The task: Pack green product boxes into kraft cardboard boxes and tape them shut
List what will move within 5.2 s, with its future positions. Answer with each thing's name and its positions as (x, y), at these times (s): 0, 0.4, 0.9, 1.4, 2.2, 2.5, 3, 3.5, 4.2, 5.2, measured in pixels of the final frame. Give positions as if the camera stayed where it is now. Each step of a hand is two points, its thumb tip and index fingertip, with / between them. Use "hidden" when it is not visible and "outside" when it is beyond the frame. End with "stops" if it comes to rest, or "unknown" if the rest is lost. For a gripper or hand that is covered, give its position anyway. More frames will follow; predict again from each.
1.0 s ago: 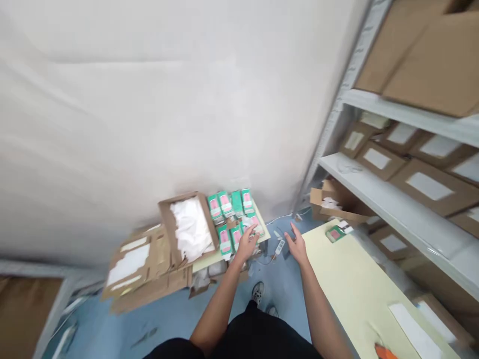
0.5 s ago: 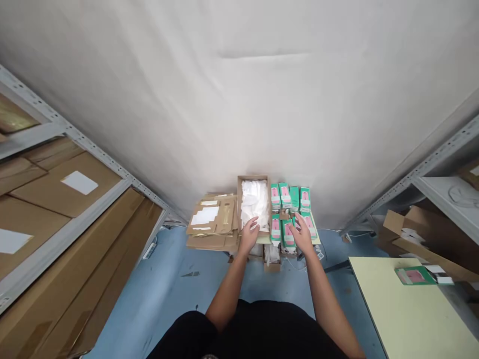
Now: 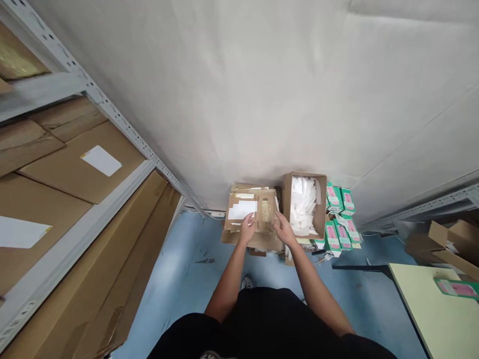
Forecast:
small kraft cardboard box: (251, 209) (250, 211) (246, 208) (263, 205) (451, 300) outside outside outside outside outside
left hand: (256, 221)/(254, 213) (232, 224)/(228, 217) (224, 220)/(224, 215) (236, 218)/(235, 209) (402, 271)/(395, 251) (459, 291)/(449, 273) (470, 287)/(468, 281) (460, 294)/(459, 288) (476, 313)/(476, 301) (471, 302)/outside
right hand: (273, 223)/(274, 212) (258, 233)/(257, 220) (263, 217)/(269, 207) (297, 216)/(296, 210) outside outside outside outside outside outside

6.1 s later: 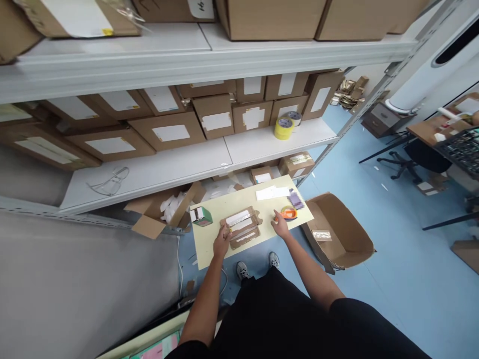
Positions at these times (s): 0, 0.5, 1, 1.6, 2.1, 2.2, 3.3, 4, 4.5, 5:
small kraft cardboard box: (241, 227) (243, 226) (253, 224) (261, 225) stops
orange tape dispenser: (287, 213) (284, 216) (296, 214) (267, 219) (271, 219) (271, 220) (272, 217) (269, 215) stops
left hand: (232, 232)/(225, 225) (234, 231)/(228, 223) (243, 229)/(238, 220) (254, 226)/(248, 218) (251, 225)/(245, 217) (258, 225)/(249, 215) (253, 214)/(254, 214) (235, 221)/(236, 221) (240, 223)/(239, 226) (242, 222)/(239, 224)
right hand: (272, 223)/(272, 210) (285, 222)/(285, 216) (301, 220)/(301, 217) (274, 224)/(270, 218) (277, 224)/(272, 216) (277, 224)/(272, 217) (276, 217)/(275, 215) (275, 213)/(277, 213) (270, 215)/(273, 213) (268, 217)/(275, 214)

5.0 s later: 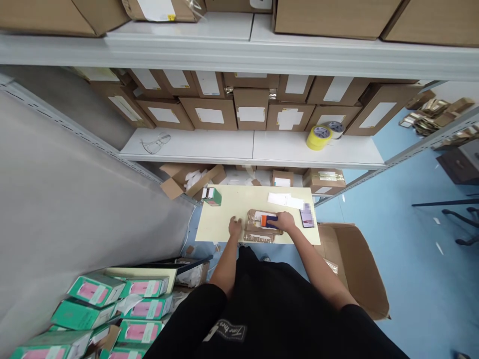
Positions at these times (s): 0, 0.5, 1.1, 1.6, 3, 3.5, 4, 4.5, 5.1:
small kraft cardboard box: (261, 225) (261, 227) (264, 226) (264, 227) (257, 222) (257, 218) (260, 210) (258, 211) (254, 211)
orange tape dispenser: (267, 220) (265, 220) (291, 226) (295, 225) (295, 231) stops
left hand: (243, 215)/(240, 216) (249, 215)/(248, 214) (250, 215)/(249, 214) (250, 215)/(249, 213) (239, 209)/(243, 215) (245, 223)/(242, 215) (246, 224)/(238, 209) (252, 220)/(257, 214) (247, 220)/(244, 211)
right hand: (267, 221)/(277, 221) (264, 222)/(272, 218) (288, 225)/(300, 223) (292, 224)/(300, 221) unknown

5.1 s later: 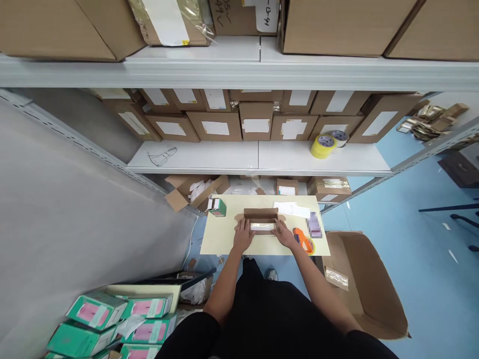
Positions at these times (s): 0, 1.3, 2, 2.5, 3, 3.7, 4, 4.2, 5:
small kraft cardboard box: (261, 221) (262, 226) (230, 295) outside outside outside outside outside (240, 282)
white packing paper strips: hidden hidden hidden hidden hidden outside outside outside (242, 277)
right hand: (273, 230)/(275, 219) (274, 224)/(272, 213) (244, 273)/(234, 263) outside outside outside outside outside (257, 278)/(248, 263)

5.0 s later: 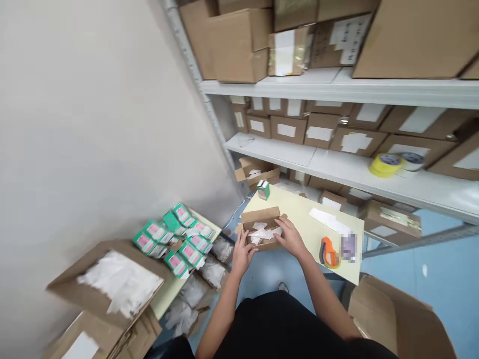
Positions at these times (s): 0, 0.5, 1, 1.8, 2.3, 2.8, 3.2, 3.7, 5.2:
small kraft cardboard box: (263, 229) (294, 214) (287, 207) (286, 207) (286, 207) (286, 207) (287, 207) (290, 208) (195, 298)
green product box: (263, 189) (263, 189) (263, 189) (260, 186) (267, 183) (292, 209) (289, 214) (289, 214) (203, 296)
white packing paper strips: (263, 233) (292, 218) (283, 209) (283, 209) (283, 209) hidden hidden hidden hidden
left hand: (256, 248)/(256, 247) (282, 225)/(282, 225) (271, 202)/(276, 198) (258, 183)/(256, 177) (256, 177)/(255, 173) (280, 197)/(278, 191) (281, 211)/(287, 207) (281, 220)/(280, 217) (197, 320)/(201, 318)
right hand: (275, 234)/(273, 221) (307, 220)/(309, 209) (277, 190)/(278, 189) (262, 183)/(264, 183) (276, 182)/(279, 183) (308, 208)/(315, 212) (298, 210)/(305, 207) (303, 220)/(308, 212) (204, 281)/(203, 271)

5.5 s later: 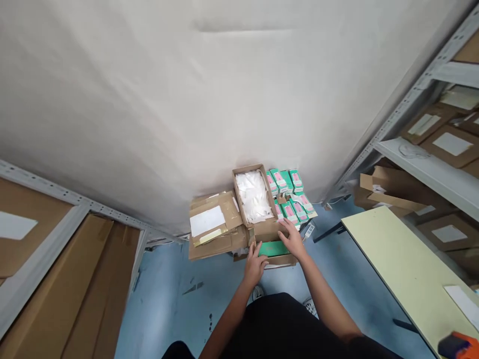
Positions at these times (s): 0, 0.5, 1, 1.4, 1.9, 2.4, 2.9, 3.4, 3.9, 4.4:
small kraft cardboard box: (272, 245) (260, 238) (261, 240) (272, 240) (329, 237) (411, 250) (446, 255) (427, 252) stops
green product box: (273, 248) (262, 240) (263, 242) (274, 242) (323, 240) (399, 252) (432, 254) (419, 251) (417, 257) hidden
white packing paper strips: hidden hidden (251, 200) (277, 218) (337, 231) (425, 250) (466, 258) (426, 255) (420, 253) (418, 252)
left hand: (265, 262)/(268, 264) (254, 254)/(257, 256) (255, 257)/(258, 258) (263, 256)/(266, 259) (313, 251)/(318, 253) (380, 258)/(383, 260) (404, 252)/(406, 257) (395, 236)/(393, 222) (382, 248)/(403, 245) (398, 239)/(403, 236)
right hand: (279, 232)/(277, 222) (247, 211)/(249, 194) (250, 203)/(248, 202) (281, 225)/(279, 225) (328, 254)/(328, 239) (418, 267)/(418, 255) (457, 275)/(465, 267) (440, 280)/(457, 278) (426, 266)/(440, 273) (437, 277)/(439, 285)

